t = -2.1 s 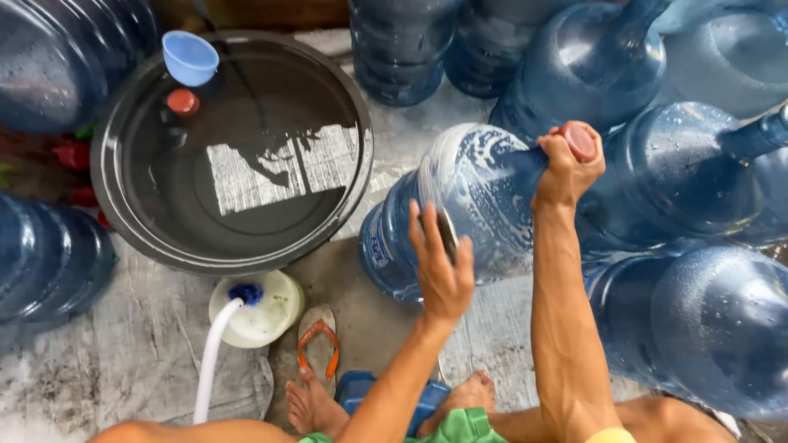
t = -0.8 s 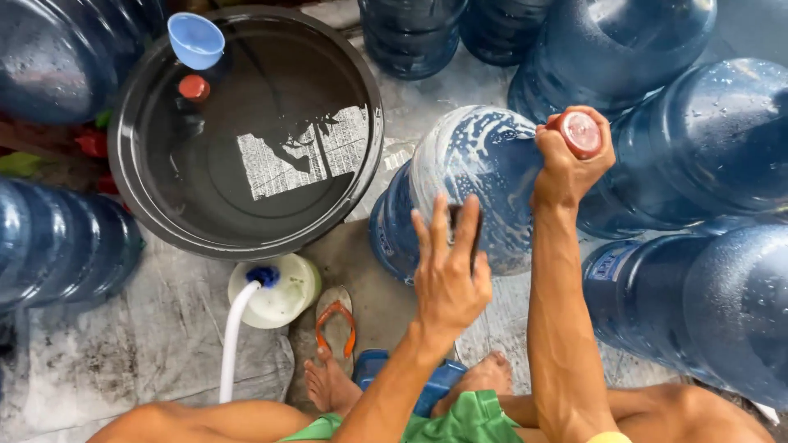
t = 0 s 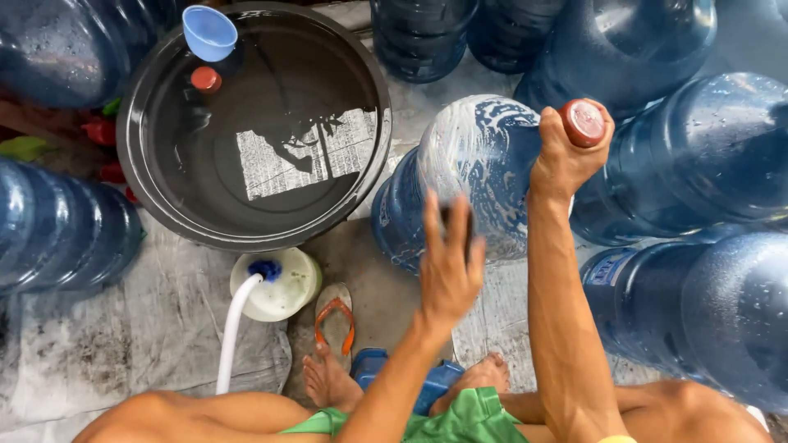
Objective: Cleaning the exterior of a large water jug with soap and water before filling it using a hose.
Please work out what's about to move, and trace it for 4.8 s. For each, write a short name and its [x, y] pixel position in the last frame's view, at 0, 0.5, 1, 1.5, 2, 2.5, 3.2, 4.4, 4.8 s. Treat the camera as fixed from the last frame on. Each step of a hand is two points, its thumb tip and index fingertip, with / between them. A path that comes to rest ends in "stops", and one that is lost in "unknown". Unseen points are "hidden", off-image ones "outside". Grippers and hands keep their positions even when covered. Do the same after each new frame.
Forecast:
large blue water jug with red cap: [474, 182] [471, 204] [477, 208] [485, 202] [469, 219] [457, 197] [462, 177] [463, 185] [476, 190]
dark scrub brush with white bristles: [456, 226] [412, 150] [436, 149] [457, 122] [462, 171] [490, 242] [462, 198] hidden [289, 287]
left hand: [477, 240]/[464, 191] [419, 143]/[403, 108] [452, 153]/[424, 113] [472, 131]/[457, 90] [489, 178]/[482, 137] [507, 259]/[522, 217] [484, 204]/[479, 161] [269, 139]/[275, 122] [288, 297]/[286, 291]
right hand: [545, 112]/[583, 104] [551, 164]/[566, 132] [571, 144]/[587, 136] [558, 137]/[577, 122] [526, 153]/[546, 135] [529, 131]/[561, 124] [503, 159]/[542, 141] [556, 98]/[565, 103] [580, 113]/[592, 115]

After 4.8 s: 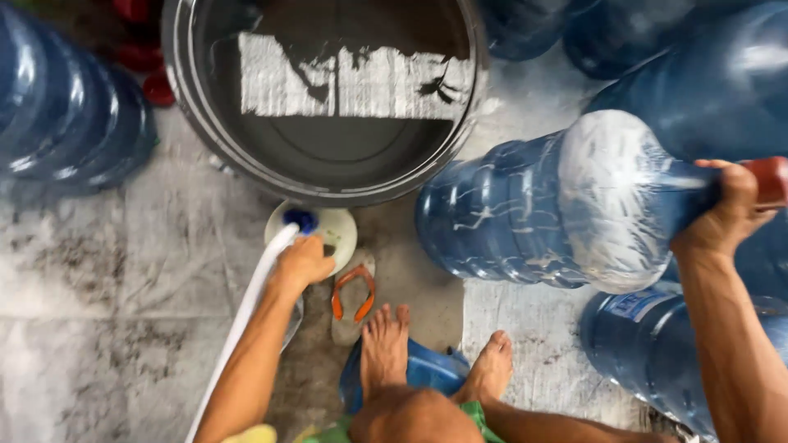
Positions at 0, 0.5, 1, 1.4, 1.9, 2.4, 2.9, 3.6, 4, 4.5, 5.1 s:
large blue water jug with red cap: [566, 209] [573, 245] [583, 246] [579, 231] [593, 231] [582, 243] [573, 252] [580, 250] [591, 228] [592, 218] [579, 227]
dark scrub brush with white bristles: [325, 250] [327, 241] [446, 238] [516, 221] [544, 226] [545, 204] [541, 191] [538, 209] [486, 232] [513, 227] [493, 242]
left hand: [325, 261]/[318, 252] [331, 253]/[325, 234] [447, 246]/[432, 208] [515, 245]/[503, 201] [541, 248]/[533, 215] [548, 221]/[530, 214] [531, 194]/[522, 212] [545, 217]/[526, 194] [494, 241]/[479, 224] [513, 245]/[508, 221] [495, 256]/[479, 216]
right hand: [733, 171]/[740, 175] [759, 270]/[758, 249] [755, 269]/[773, 277] [725, 281]/[736, 267] [728, 281]/[759, 271] [708, 294]/[751, 273] [693, 296]/[731, 271] [700, 276]/[729, 252] [713, 232]/[742, 210] [724, 220]/[745, 205] [739, 260]/[760, 232]

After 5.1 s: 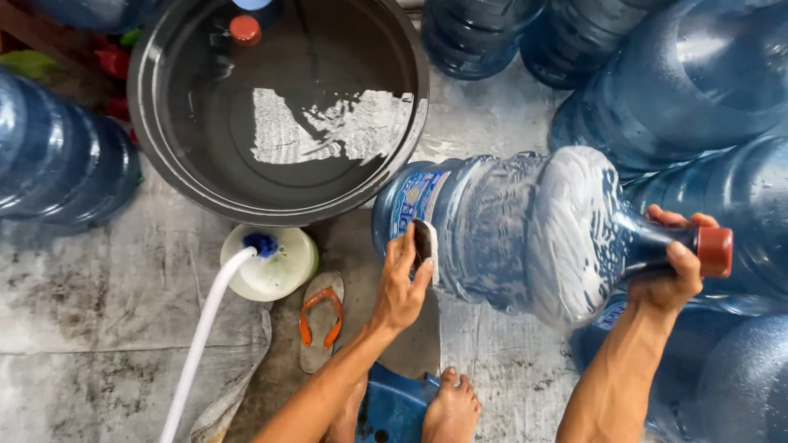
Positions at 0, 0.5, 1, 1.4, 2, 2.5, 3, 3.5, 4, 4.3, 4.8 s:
large blue water jug with red cap: [517, 230] [504, 252] [494, 257] [498, 257] [491, 240] [495, 245] [493, 245] [492, 254] [498, 240] [487, 257] [492, 225]
dark scrub brush with white bristles: [425, 250] [423, 230] [412, 234] [429, 286] [427, 219] [442, 242] [454, 204] [461, 171] [458, 179] [441, 182] [440, 254]
left hand: [427, 264]/[409, 225] [434, 233]/[421, 201] [423, 239]/[409, 197] [442, 293]/[428, 250] [433, 226]/[417, 189] [455, 248]/[438, 201] [465, 212]/[451, 167] [460, 174]/[456, 152] [464, 186]/[448, 154] [443, 181]/[445, 157] [454, 268]/[436, 221]
right hand: [676, 250]/[697, 219] [656, 234]/[683, 243] [643, 236]/[680, 227] [652, 233]/[686, 228] [640, 225]/[678, 222] [639, 228]/[656, 238] [638, 232]/[664, 223] [615, 237]/[652, 216] [621, 215]/[657, 187] [575, 194]/[641, 188] [625, 197]/[642, 205]

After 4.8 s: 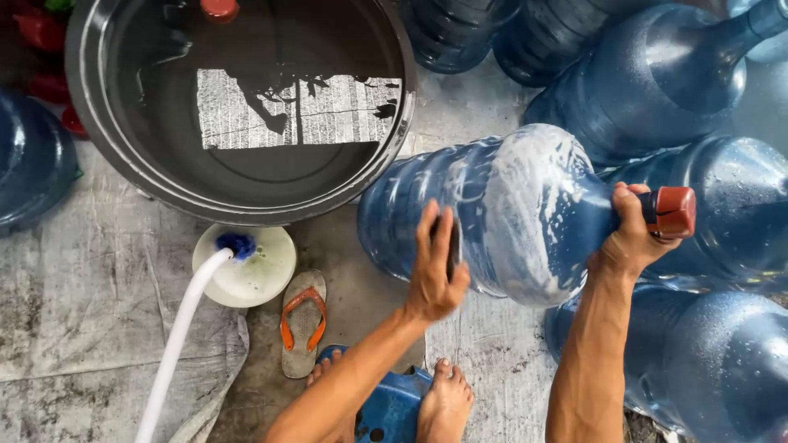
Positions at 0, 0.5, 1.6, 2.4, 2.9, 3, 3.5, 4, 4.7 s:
large blue water jug with red cap: [492, 215] [490, 249] [489, 239] [504, 199] [499, 234] [498, 249] [504, 250] [500, 265] [500, 238]
dark scrub brush with white bristles: [451, 246] [432, 215] [436, 225] [457, 224] [443, 172] [444, 205] [442, 260] [449, 202] [462, 250]
left hand: [464, 260]/[447, 213] [439, 224]/[428, 179] [443, 239]/[432, 195] [469, 243]/[446, 201] [444, 176]/[440, 146] [446, 217]/[443, 180] [452, 268]/[443, 226] [456, 212]/[452, 174] [470, 266]/[467, 214]
right hand: [622, 188]/[638, 195] [612, 243]/[639, 219] [632, 224]/[655, 203] [650, 175]/[658, 186] [643, 209]/[695, 208] [645, 208]/[690, 217] [647, 222]/[676, 241] [636, 228]/[671, 223] [626, 229]/[670, 224]

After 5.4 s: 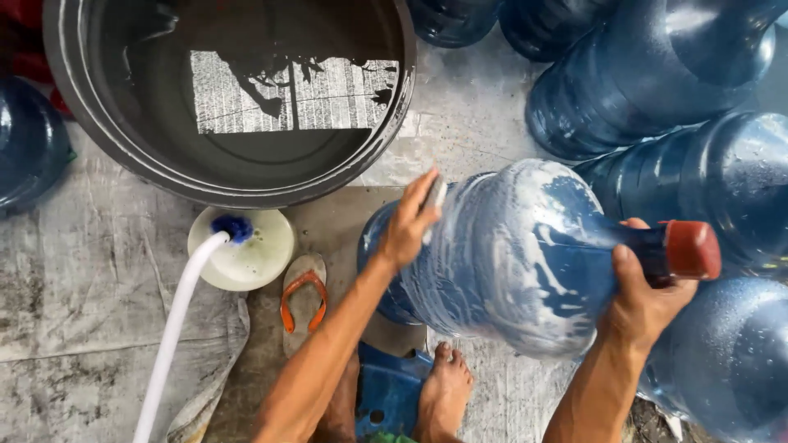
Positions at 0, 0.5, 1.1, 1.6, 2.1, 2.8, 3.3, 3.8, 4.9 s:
large blue water jug with red cap: [502, 256] [501, 211] [502, 237] [496, 256] [468, 257] [488, 256] [487, 237] [488, 234] [488, 244]
dark scrub brush with white bristles: [432, 207] [445, 235] [438, 209] [366, 205] [267, 239] [407, 209] [407, 195] [404, 191] [438, 171]
left hand: [438, 210]/[435, 167] [448, 251]/[440, 206] [439, 219]/[431, 172] [368, 204]/[371, 168] [274, 250]/[265, 230] [416, 238]/[427, 192] [420, 209]/[419, 165] [418, 211]/[404, 159] [450, 182]/[437, 152]
right hand: [620, 248]/[667, 229] [652, 225]/[689, 209] [628, 228]/[663, 207] [654, 274]/[666, 261] [568, 279]/[562, 276] [446, 236]/[462, 207] [437, 202]/[449, 175] [436, 202]/[443, 175] [459, 204]/[457, 188]

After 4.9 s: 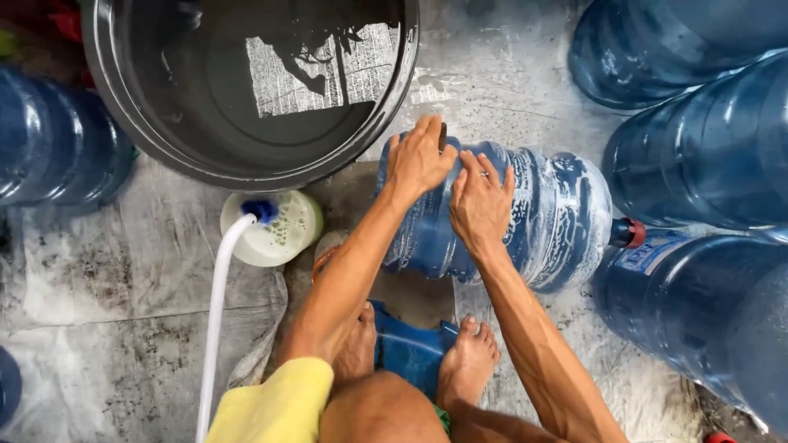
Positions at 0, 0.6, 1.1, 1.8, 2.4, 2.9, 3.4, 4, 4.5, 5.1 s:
large blue water jug with red cap: [495, 214] [495, 211] [497, 202] [498, 192] [495, 199] [493, 190] [493, 190] stops
dark scrub brush with white bristles: [441, 138] [453, 211] [452, 164] [465, 188] [476, 144] [484, 113] [481, 130] [481, 163] [450, 248] [406, 248]
left hand: [453, 149]/[440, 117] [463, 223]/[470, 174] [469, 176]/[464, 133] [486, 197]/[487, 148] [485, 127]/[471, 132] [497, 128]/[481, 114] [497, 144]/[480, 106] [493, 184]/[493, 125] [453, 256]/[471, 236] [412, 240]/[419, 227]
right hand: [461, 172]/[459, 155] [488, 203]/[492, 174] [508, 194]/[528, 162] [516, 152]/[530, 115] [529, 187]/[527, 172] [526, 170]/[524, 161] stops

